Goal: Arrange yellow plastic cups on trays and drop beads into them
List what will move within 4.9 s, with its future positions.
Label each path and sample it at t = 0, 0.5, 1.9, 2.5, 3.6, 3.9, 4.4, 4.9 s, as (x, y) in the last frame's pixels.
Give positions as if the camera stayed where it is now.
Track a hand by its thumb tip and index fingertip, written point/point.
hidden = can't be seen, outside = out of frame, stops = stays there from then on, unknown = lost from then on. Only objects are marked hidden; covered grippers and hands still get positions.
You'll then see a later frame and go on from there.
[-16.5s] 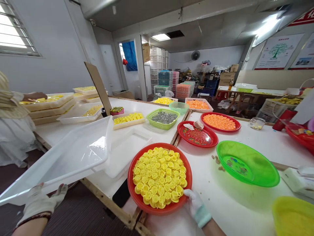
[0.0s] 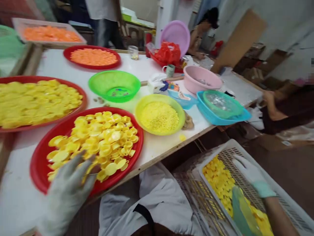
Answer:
handful of yellow plastic cups: hidden hidden hidden hidden (91, 133) (84, 125) (79, 107) (116, 90)
left hand: (95, 173)/(98, 162) (94, 177)/(97, 171) (95, 186)/(97, 187) (93, 167)/(95, 166) (92, 139)/(85, 127) (81, 127)/(74, 122) (76, 101)/(68, 97) (83, 93)/(76, 88)
right hand: (231, 160)/(228, 157) (123, 150)/(124, 152) (115, 174)/(118, 173) (118, 163)/(119, 162) (90, 134)/(85, 124) (89, 127)/(81, 121) (81, 106)/(80, 108) (107, 73)/(104, 64)

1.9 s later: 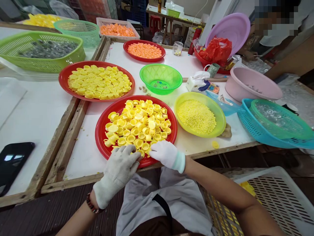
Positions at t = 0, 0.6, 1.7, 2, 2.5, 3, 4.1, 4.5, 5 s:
handful of yellow plastic cups: hidden hidden (136, 114) (133, 106) (134, 90) (161, 81) stops
left hand: (138, 159)/(138, 160) (138, 142)/(138, 142) (138, 119)/(135, 108) (135, 107)/(130, 102) (140, 84)/(133, 80) (144, 78)/(138, 73) (156, 99)/(152, 102) (136, 123)/(135, 125) (137, 115)/(140, 115)
right hand: (152, 154)/(153, 155) (157, 146)/(156, 146) (139, 115)/(136, 105) (139, 108)/(135, 102) (140, 89)/(138, 91) (162, 62)/(161, 54) (155, 100)/(157, 100) (151, 112)/(152, 114) (151, 118)/(149, 118)

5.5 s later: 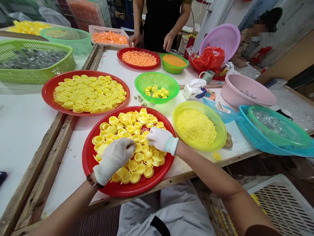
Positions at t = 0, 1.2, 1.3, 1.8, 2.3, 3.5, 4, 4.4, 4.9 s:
left hand: (133, 145)/(132, 150) (142, 149)/(139, 145) (141, 154)/(137, 151) (81, 163)/(76, 162) (100, 171)/(100, 163) (108, 123)/(108, 119) (127, 84)/(122, 75) (113, 122)/(112, 123) (108, 137)/(112, 138)
right hand: (148, 141)/(149, 140) (160, 114)/(158, 114) (158, 145)/(157, 148) (151, 145)/(155, 147) (121, 196)/(114, 177) (123, 120)/(123, 118) (142, 114)/(145, 112) (148, 103)/(149, 103) (146, 100)/(146, 101)

